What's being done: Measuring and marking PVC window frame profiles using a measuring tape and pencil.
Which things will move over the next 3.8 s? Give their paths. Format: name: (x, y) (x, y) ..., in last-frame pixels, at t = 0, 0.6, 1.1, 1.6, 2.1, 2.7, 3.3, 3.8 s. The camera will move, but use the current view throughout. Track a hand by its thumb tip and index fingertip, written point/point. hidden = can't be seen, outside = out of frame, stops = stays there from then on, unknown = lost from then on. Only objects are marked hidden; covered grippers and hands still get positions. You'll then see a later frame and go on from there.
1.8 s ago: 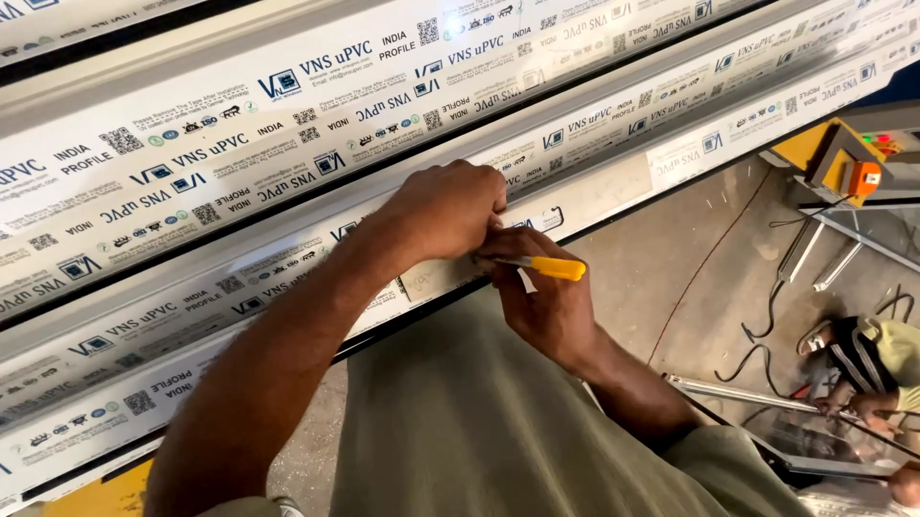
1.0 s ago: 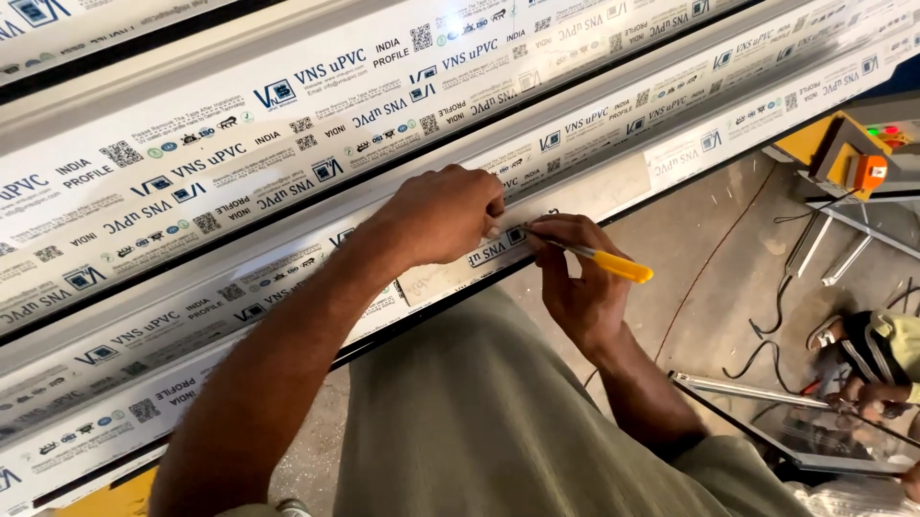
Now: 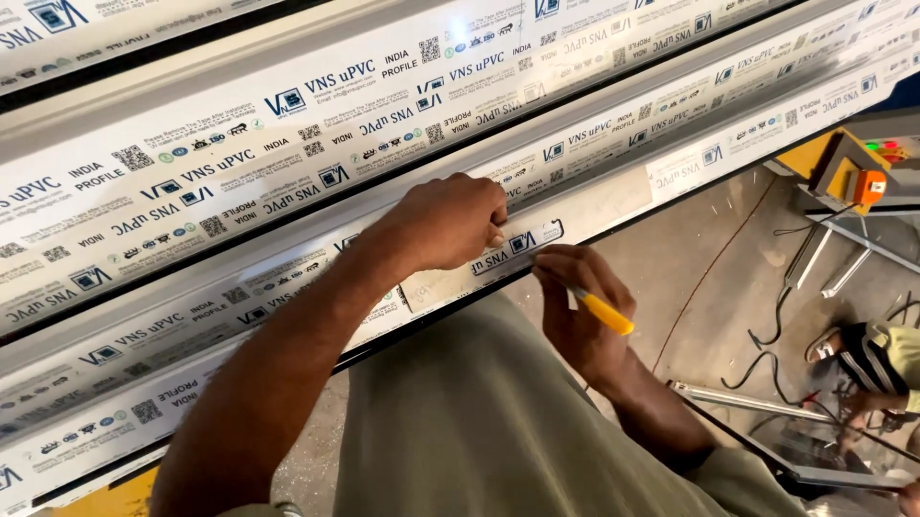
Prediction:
pen with yellow cap: (592, 303) (672, 304) (712, 275) (709, 244) (567, 271) (618, 194) (640, 191) (638, 226)
white slotted marking template: (529, 230) (533, 228) (472, 210) (137, 197) (477, 332) (488, 201) (683, 94) (681, 145)
long white PVC profile: (532, 201) (532, 201) (532, 201) (532, 201) (532, 201) (532, 201) (383, 242) (368, 234)
left hand: (502, 243)/(492, 229) (500, 241)/(492, 229) (426, 253)/(423, 240) (152, 303)/(178, 250) (451, 352)/(456, 315) (252, 341)/(242, 307) (340, 352)/(301, 303) (317, 345)/(285, 295)
right hand: (543, 263)/(547, 258) (604, 248)/(612, 250) (702, 235)/(703, 225) (707, 215)/(701, 188) (524, 297)/(511, 263) (561, 200)/(582, 155) (618, 155)/(643, 122) (645, 176)/(637, 148)

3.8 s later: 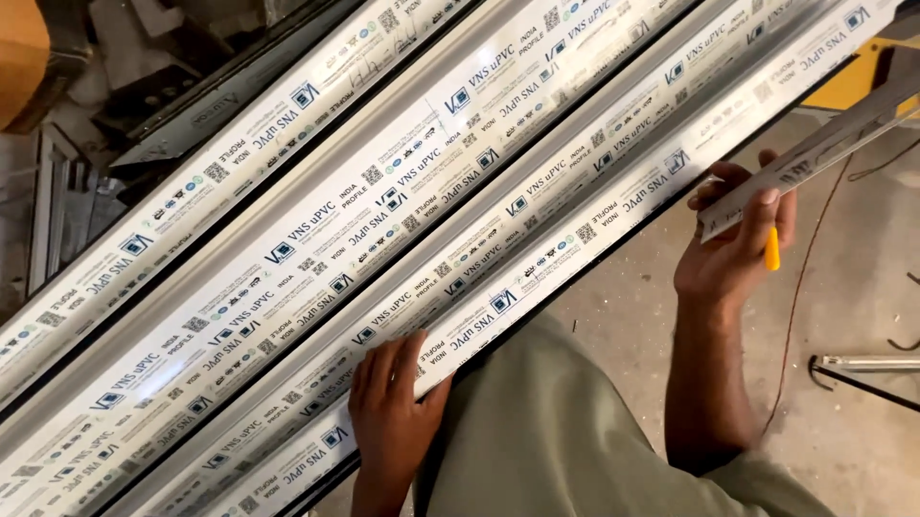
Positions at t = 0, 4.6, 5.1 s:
pen with yellow cap: (772, 244) (625, 488) (782, 321)
white slotted marking template: (819, 151) (502, 443) (784, 253)
long white PVC profile: (489, 284) (361, 500) (474, 352)
left hand: (446, 375)/(419, 332) outside/(558, 498) (472, 436)/(400, 380)
right hand: (775, 191)/(762, 159) (595, 491)/(590, 444) (756, 283)/(757, 256)

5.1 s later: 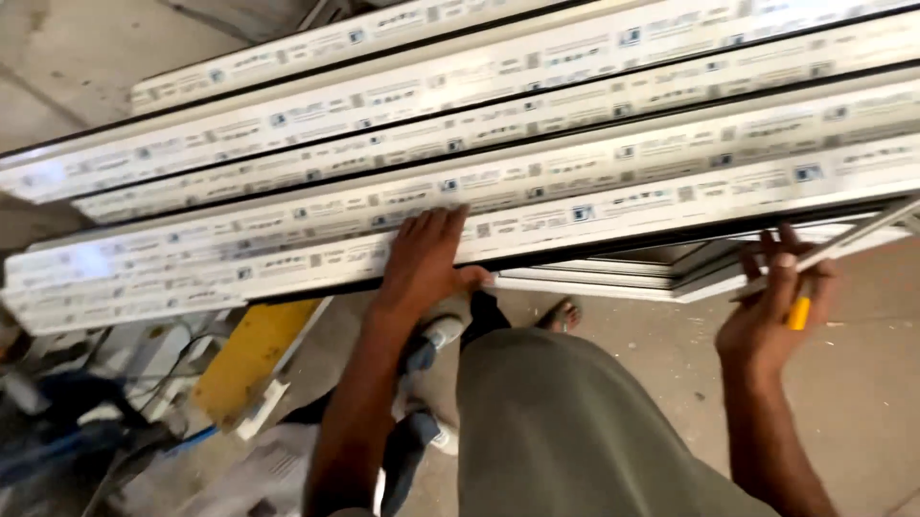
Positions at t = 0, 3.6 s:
pen with yellow cap: (799, 309) (778, 139)
white slotted marking template: (834, 247) (810, 142)
long white PVC profile: (532, 201) (705, 305)
left hand: (493, 273)/(468, 199) (612, 358)/(564, 307)
right hand: (792, 261)/(808, 248) (905, 142)/(833, 123)

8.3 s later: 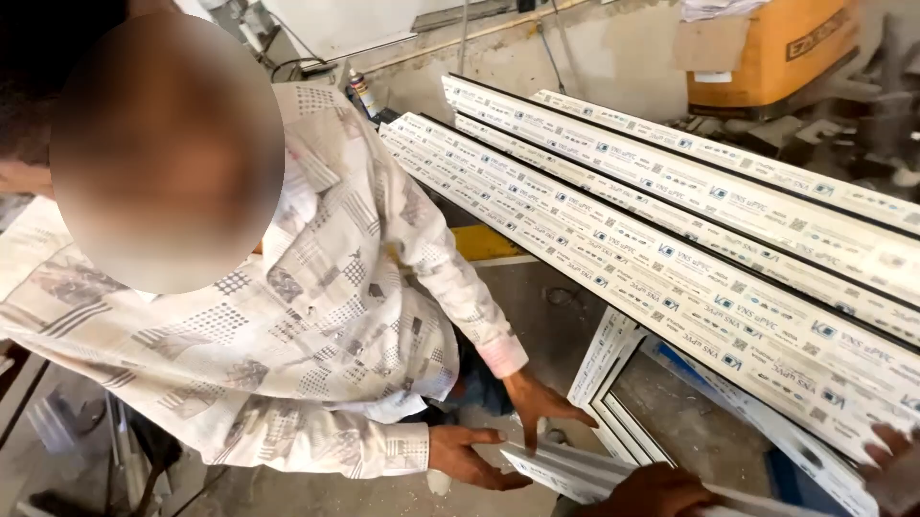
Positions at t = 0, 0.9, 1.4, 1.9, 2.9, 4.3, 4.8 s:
pen with yellow cap: hidden outside (858, 473) (768, 485) (758, 473) outside outside
white slotted marking template: hidden outside (903, 387) (699, 386) (682, 379) outside outside
long white PVC profile: (676, 491) (578, 173) (377, 389) (377, 389) (377, 389) hidden hidden
long white PVC profile: (676, 287) (676, 287) (676, 287) (676, 287) (676, 287) (880, 480) (858, 458)
left hand: outside (479, 202)/(567, 193) (379, 295)/(393, 287) unknown
right hand: outside/(906, 427) outside (890, 393)/(886, 379) (713, 460)/(717, 429) (709, 453)/(717, 421) outside outside

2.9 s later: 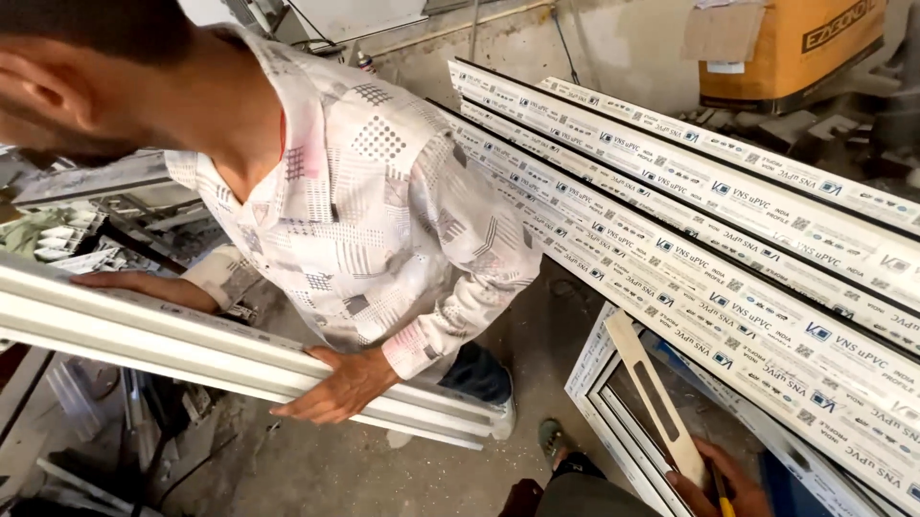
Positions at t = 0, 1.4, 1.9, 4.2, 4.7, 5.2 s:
pen with yellow cap: (723, 500) outside outside hidden outside outside
white slotted marking template: (654, 395) outside outside hidden outside outside
long white PVC profile: (690, 316) outside (869, 503) (666, 389) (701, 407) (703, 427)
left hand: (549, 487)/(543, 488) (736, 428)/(771, 373) (754, 426)/(775, 364) (761, 389)/(733, 389) (776, 455)/(775, 404) (779, 484)/(802, 416)
right hand: (674, 475)/(686, 442) outside outside unknown

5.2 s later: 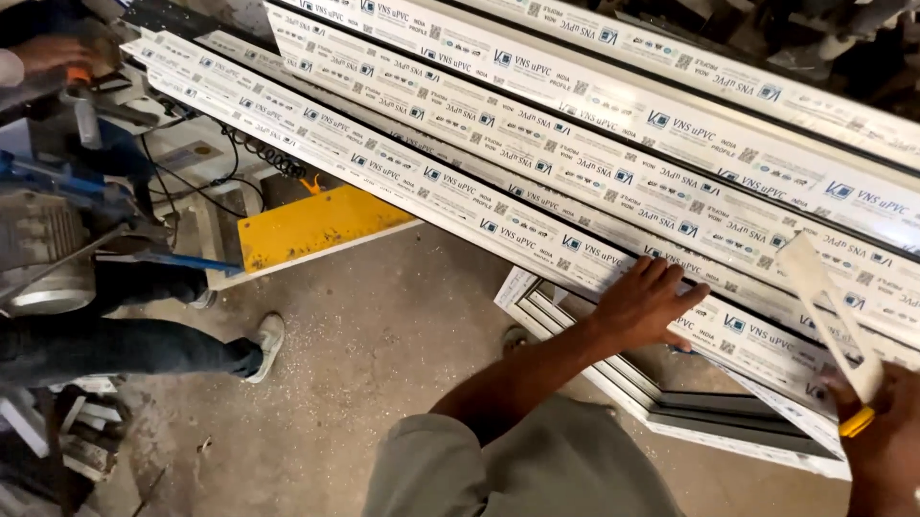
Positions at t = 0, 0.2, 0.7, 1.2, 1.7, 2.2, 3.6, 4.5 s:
pen with yellow cap: (857, 421) (809, 438) (756, 460) outside outside outside (698, 454) (705, 426)
white slotted marking template: (829, 316) (780, 335) outside outside (878, 442) outside outside hidden
long white PVC profile: (611, 273) (620, 256) stops
orange tape measure: outside outside outside outside outside outside (682, 432) (689, 406)
left hand: (681, 357)/(702, 290) (704, 376)/(713, 306) (691, 362)/(699, 364) (747, 483)/(738, 488) (757, 400)/(758, 399) (764, 417)/(749, 425) (678, 417)/(679, 391) (680, 376)/(667, 357)
right hand: (853, 406)/(883, 401) (778, 395)/(825, 396) (719, 438)/(776, 406) outside outside outside (657, 431)/(684, 403) (668, 398)/(686, 375)

